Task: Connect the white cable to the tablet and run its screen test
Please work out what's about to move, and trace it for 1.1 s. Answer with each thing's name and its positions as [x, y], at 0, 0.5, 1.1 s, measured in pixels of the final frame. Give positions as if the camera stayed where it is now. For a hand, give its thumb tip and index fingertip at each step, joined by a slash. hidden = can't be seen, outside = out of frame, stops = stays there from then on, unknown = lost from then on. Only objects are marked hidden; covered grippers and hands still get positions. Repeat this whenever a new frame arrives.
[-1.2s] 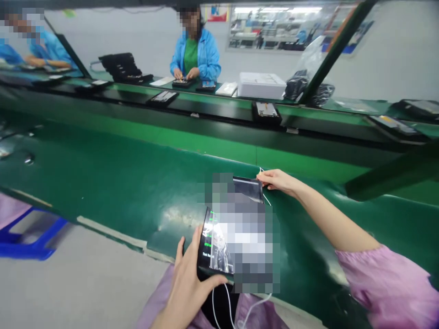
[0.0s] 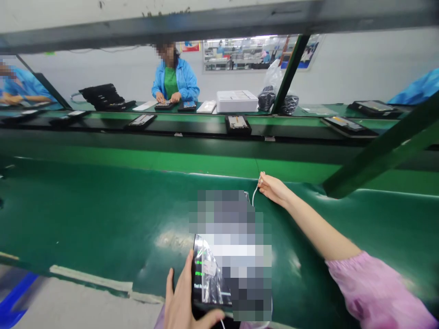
black tablet: [225, 256] [230, 212] [259, 158]
white cable: [254, 201] [267, 213] [273, 221]
left hand: [209, 298]/[189, 255] [212, 234]/[203, 203] [253, 174]/[239, 155]
right hand: [257, 173]/[263, 182] [306, 184]/[297, 194] [307, 184]/[297, 193]

